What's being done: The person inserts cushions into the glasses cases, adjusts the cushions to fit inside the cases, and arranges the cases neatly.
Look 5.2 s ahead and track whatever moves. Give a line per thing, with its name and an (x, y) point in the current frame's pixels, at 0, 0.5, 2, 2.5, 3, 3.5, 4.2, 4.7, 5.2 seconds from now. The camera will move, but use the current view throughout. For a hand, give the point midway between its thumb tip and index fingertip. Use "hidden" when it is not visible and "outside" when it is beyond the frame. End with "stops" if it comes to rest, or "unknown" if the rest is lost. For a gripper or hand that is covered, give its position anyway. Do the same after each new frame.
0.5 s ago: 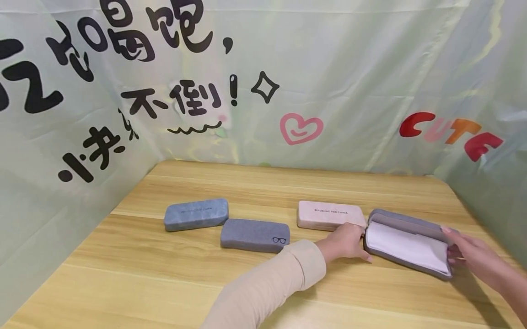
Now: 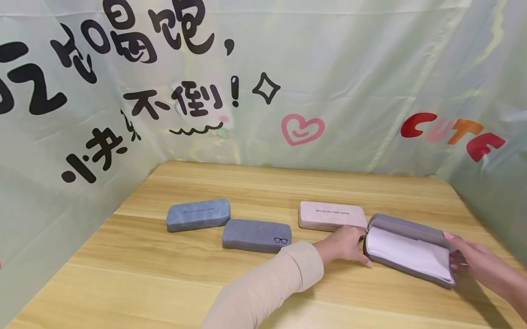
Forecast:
gray glasses case with white lining: (410, 251) (409, 256) (402, 254) (401, 256) stops
left hand: (375, 258) (373, 264) (366, 262) (369, 258) (369, 257) (367, 262) stops

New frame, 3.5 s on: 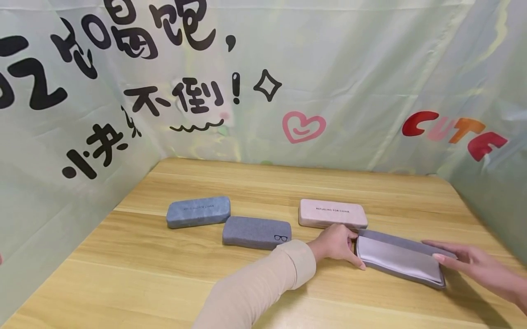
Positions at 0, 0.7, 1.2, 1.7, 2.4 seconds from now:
right hand: (437, 251) (430, 260) (430, 263) (431, 266) unknown

